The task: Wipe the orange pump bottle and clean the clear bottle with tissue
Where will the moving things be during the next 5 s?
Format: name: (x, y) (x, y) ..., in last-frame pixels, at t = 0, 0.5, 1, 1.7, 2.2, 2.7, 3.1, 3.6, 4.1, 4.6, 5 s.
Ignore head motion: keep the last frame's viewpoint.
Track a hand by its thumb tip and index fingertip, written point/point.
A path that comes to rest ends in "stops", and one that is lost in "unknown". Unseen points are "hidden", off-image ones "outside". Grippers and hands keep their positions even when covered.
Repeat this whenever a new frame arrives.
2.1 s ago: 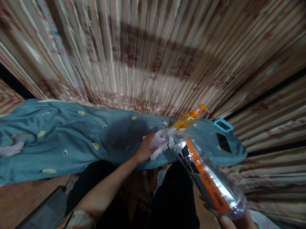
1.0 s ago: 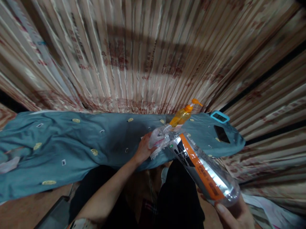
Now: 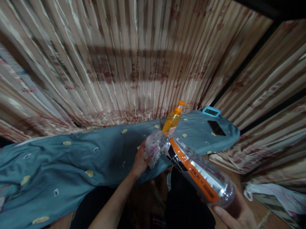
right hand: (208, 200)/(212, 177) (211, 199)/(214, 177) (200, 198)/(211, 166) (210, 199)/(214, 177) (210, 197)/(214, 175) (211, 198)/(215, 175) (211, 196)/(215, 175) (209, 197)/(214, 174) (210, 197)/(216, 175) (206, 194)/(212, 174) (209, 196)/(213, 174)

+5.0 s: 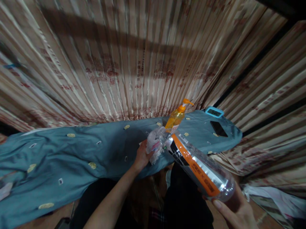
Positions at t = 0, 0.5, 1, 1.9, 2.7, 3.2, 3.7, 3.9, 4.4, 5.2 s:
right hand: (209, 193)/(215, 172) (200, 196)/(210, 166) (212, 190)/(219, 172) (211, 191)/(218, 172) (209, 192)/(217, 171) (209, 192)/(217, 171) (210, 192)/(217, 171) (210, 191)/(217, 171) (210, 192)/(218, 171) (212, 189)/(217, 170)

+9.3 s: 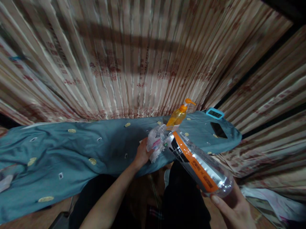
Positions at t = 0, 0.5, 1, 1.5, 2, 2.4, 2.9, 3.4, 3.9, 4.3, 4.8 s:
left hand: (153, 149)/(150, 139) (153, 150)/(151, 139) (153, 150)/(151, 139) (153, 149)/(151, 139) (155, 149)/(149, 136) (156, 148)/(148, 133) (155, 147)/(150, 135) stops

